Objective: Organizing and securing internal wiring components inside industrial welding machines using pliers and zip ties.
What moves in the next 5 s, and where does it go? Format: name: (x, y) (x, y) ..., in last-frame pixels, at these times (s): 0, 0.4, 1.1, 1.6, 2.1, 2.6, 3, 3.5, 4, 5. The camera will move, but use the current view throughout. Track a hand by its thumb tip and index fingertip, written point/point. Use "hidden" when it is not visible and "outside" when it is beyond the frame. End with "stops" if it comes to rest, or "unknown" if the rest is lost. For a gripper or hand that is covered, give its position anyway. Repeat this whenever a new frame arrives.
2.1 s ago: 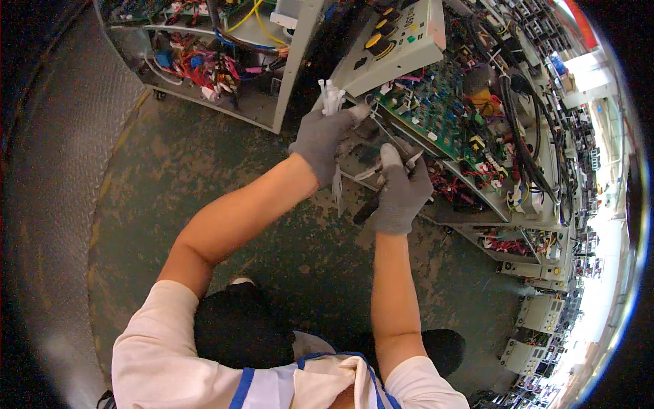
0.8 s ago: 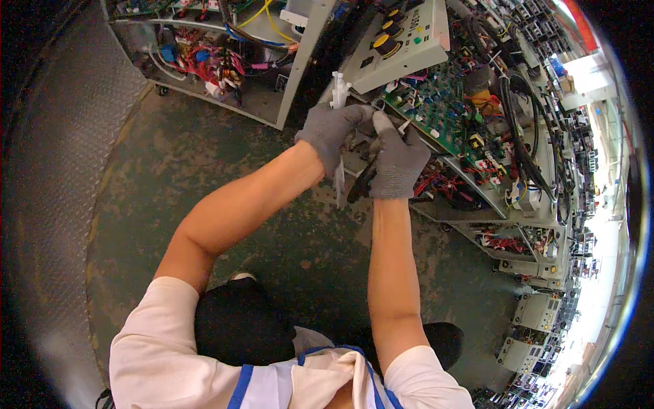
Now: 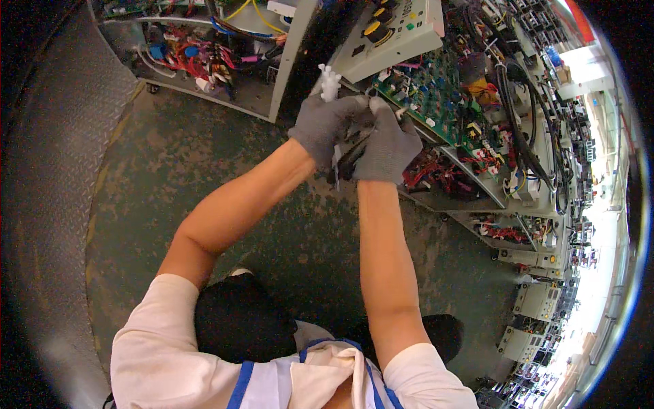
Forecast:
bundle of white zip ties: (332, 121) (338, 137) (323, 136) (331, 131) (329, 132) (330, 132) (330, 133) (335, 127) (337, 126) (336, 136)
black-handled cutting pliers: (360, 153) (362, 157) (388, 163) (391, 171) (389, 170) (385, 169) (374, 173) (380, 163) (381, 164) (409, 146)
single white zip tie: (370, 95) (370, 94) (366, 94) (366, 87) (366, 92) (367, 88) (368, 91) (370, 102) (367, 117) (351, 106)
left hand: (361, 97)/(362, 100) (356, 95)/(357, 105) (346, 103)/(350, 110) (355, 106)/(357, 103) (353, 103)/(355, 101) (354, 103)/(357, 103) (358, 109)/(361, 108) (364, 107)/(361, 115) (365, 101)/(363, 110) (356, 94)/(361, 96)
right hand: (380, 100)/(381, 101) (380, 104)/(379, 104) (385, 105)/(380, 111) (386, 108)/(381, 117) (384, 109)/(379, 120) (382, 107)/(376, 113) (373, 121)/(372, 117) (369, 136)/(374, 134) (365, 146)/(371, 139) (406, 137)/(411, 124)

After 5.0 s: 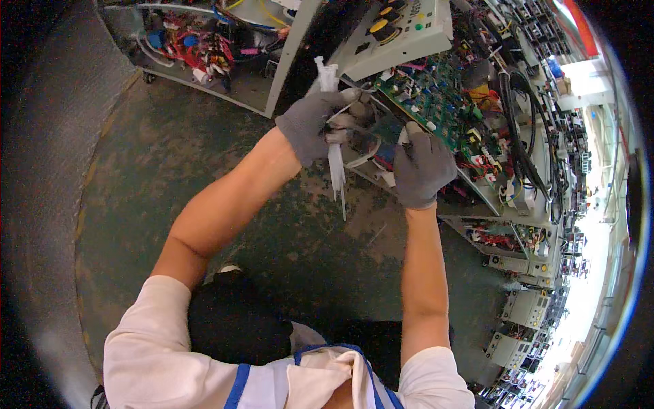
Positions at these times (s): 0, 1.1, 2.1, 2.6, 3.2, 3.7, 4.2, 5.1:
bundle of white zip ties: (333, 135) (346, 133) (330, 139) (332, 130) (321, 135) (315, 189) (290, 170) (316, 146)
black-handled cutting pliers: (407, 148) (399, 141) (390, 155) (358, 194) (353, 204) (403, 203) (402, 189) (359, 144)
single white zip tie: (349, 104) (379, 124) (364, 114) (357, 121) (351, 122) (360, 128) (360, 128) (345, 148)
left hand: (356, 92)/(361, 95) (368, 97)/(371, 109) (347, 89)/(353, 96) (358, 85)/(358, 91) (346, 98)/(347, 102) (339, 172)/(341, 174) (323, 144)/(319, 151) (338, 135)/(339, 130)
right hand: (404, 139)/(410, 127) (392, 126)/(402, 116) (376, 128)/(377, 132) (389, 118)/(380, 119) (383, 123)/(371, 131) (451, 162)/(442, 159) (387, 179)/(388, 167) (354, 160)/(380, 132)

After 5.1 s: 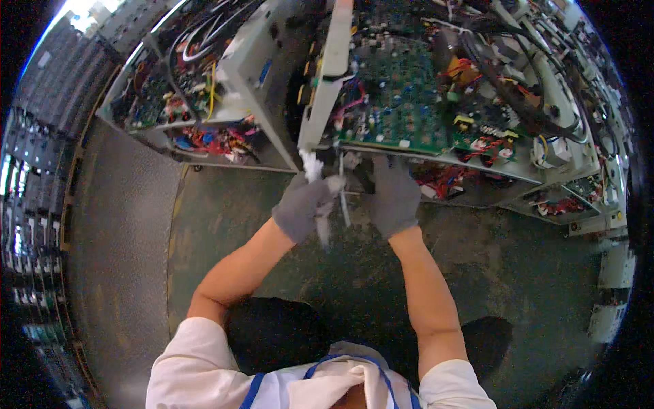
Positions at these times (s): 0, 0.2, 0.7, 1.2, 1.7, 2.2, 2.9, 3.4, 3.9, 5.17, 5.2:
bundle of white zip ties: (319, 196) (308, 198) (271, 209) (181, 184) (174, 180) (144, 182) (139, 189) (138, 188) (136, 148) stops
black-handled cutting pliers: (366, 176) (369, 186) (438, 166) (454, 174) (420, 205) (152, 165) (160, 171) (160, 179) (150, 148) (148, 140) (148, 137)
single white zip tie: hidden hidden hidden hidden hidden hidden (151, 174) (152, 179) (152, 136) (144, 134) (144, 134)
left hand: (333, 180)/(335, 175) (319, 204)/(323, 185) (273, 215)/(270, 207) (207, 153)/(211, 160) (183, 158)/(192, 159) (145, 175)/(156, 176) (145, 189)/(144, 175) (146, 190)/(143, 172) (136, 145)/(138, 133) (142, 140)/(135, 137) (141, 139)/(135, 137)
right hand: (368, 191)/(380, 158) (378, 196)/(388, 165) (437, 177)/(451, 147) (449, 177)/(462, 147) (387, 201)/(395, 185) (145, 174)/(154, 166) (154, 165)/(160, 164) (156, 174)/(160, 170) (153, 142)/(151, 139) (147, 136)/(145, 129) (148, 135)/(145, 128)

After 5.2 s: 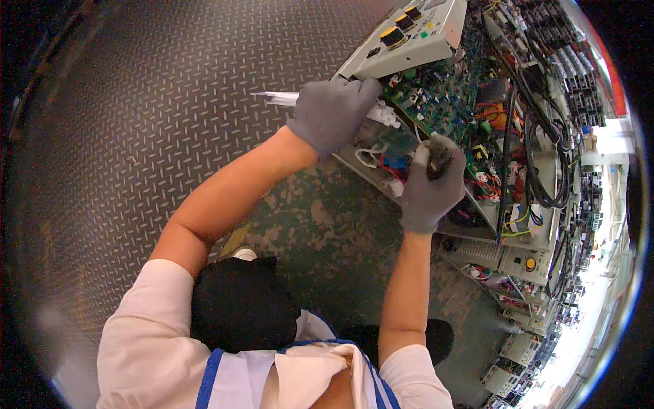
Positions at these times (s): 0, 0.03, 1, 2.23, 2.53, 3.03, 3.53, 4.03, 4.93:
bundle of white zip ties: (332, 105) (332, 105) (355, 113) (367, 114) (364, 109) (365, 112) (366, 117) (361, 121) (368, 121)
black-handled cutting pliers: (435, 164) (439, 161) (393, 167) (397, 162) (391, 166) (390, 162) (386, 164) (391, 170) (387, 165)
single white zip tie: (417, 133) (418, 134) (391, 116) (394, 110) (394, 113) (394, 110) (390, 112) (394, 114) (390, 111)
left hand: (366, 106)/(364, 94) (367, 104)/(363, 94) (359, 123)/(377, 107) (374, 121)/(401, 92) (369, 120)/(397, 89) (366, 123)/(398, 92) (373, 132)/(402, 92) (372, 134)/(399, 93) (378, 133)/(406, 90)
right hand: (426, 148)/(435, 139) (428, 146)/(436, 138) (396, 133)/(395, 126) (395, 130)/(396, 123) (397, 131)/(397, 124) (396, 129)/(397, 121) (388, 135)/(389, 122) (400, 130)/(399, 124) (391, 133)/(392, 124)

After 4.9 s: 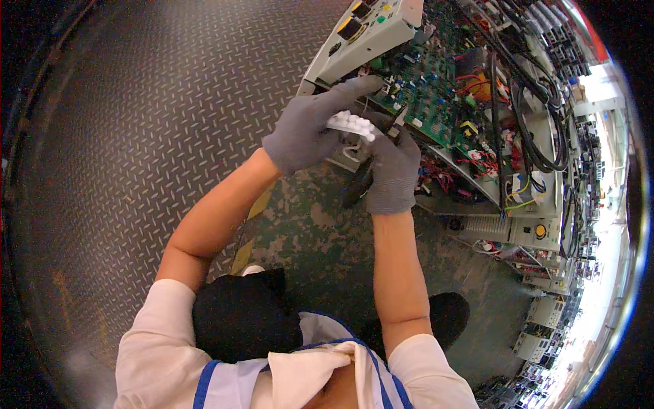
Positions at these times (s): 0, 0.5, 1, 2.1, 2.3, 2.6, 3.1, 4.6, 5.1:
bundle of white zip ties: (343, 123) (333, 120) (338, 120) (346, 122) (344, 125) (325, 143) (312, 128) (329, 124) (329, 119)
black-handled cutting pliers: (374, 162) (376, 167) (374, 168) (375, 164) (378, 163) (369, 171) (363, 181) (392, 148) (394, 167)
single white zip tie: (366, 105) (362, 104) (357, 103) (361, 105) (360, 107) (353, 100) (341, 113) (365, 121) (370, 111)
left hand: (357, 132)/(376, 82) (344, 125)/(369, 84) (349, 131)/(369, 83) (354, 131)/(373, 83) (360, 131)/(373, 85) (346, 141)/(359, 118) (339, 128)/(350, 98) (353, 123)/(364, 101) (349, 128)/(365, 105)
right hand: (371, 129)/(371, 118) (375, 127)/(371, 121) (376, 125)/(374, 120) (377, 124)/(372, 115) (376, 133)/(372, 118) (364, 130)/(365, 120) (358, 145)/(353, 135) (382, 135)/(397, 120) (384, 124)/(393, 120)

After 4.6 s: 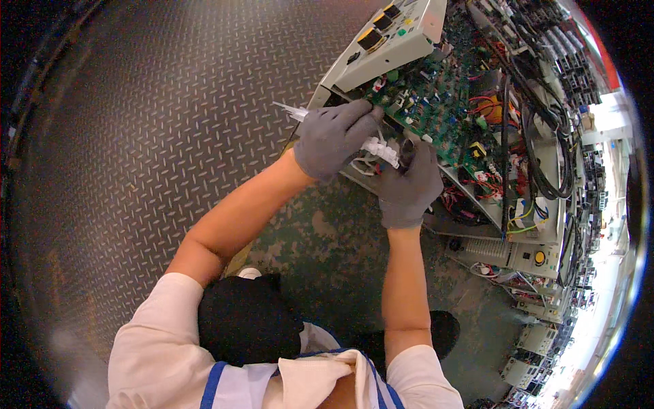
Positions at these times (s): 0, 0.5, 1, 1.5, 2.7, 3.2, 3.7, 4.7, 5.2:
bundle of white zip ties: (342, 133) (344, 128) (334, 130) (326, 119) (343, 117) (329, 172) (298, 169) (330, 161) (325, 160)
black-handled cutting pliers: (404, 164) (403, 183) (393, 182) (387, 182) (363, 165) (395, 195) (399, 189) (375, 145) (389, 171)
single white zip tie: (380, 133) (386, 123) (382, 121) (374, 129) (363, 104) (355, 136) (355, 136) (345, 129) (340, 135)
left hand: (367, 134)/(381, 113) (362, 139)/(381, 118) (361, 136)/(381, 116) (356, 122)/(369, 109) (358, 116)/(362, 102) (346, 178)/(353, 156) (345, 161)/(348, 164) (351, 108)/(357, 125) (352, 117)/(353, 132)
right hand: (394, 150)/(411, 136) (398, 138)/(407, 135) (391, 144)/(399, 135) (383, 149)/(399, 131) (361, 126)/(356, 117) (417, 147)/(404, 141) (404, 178)/(408, 165) (367, 160)/(397, 138) (372, 160)/(395, 146)

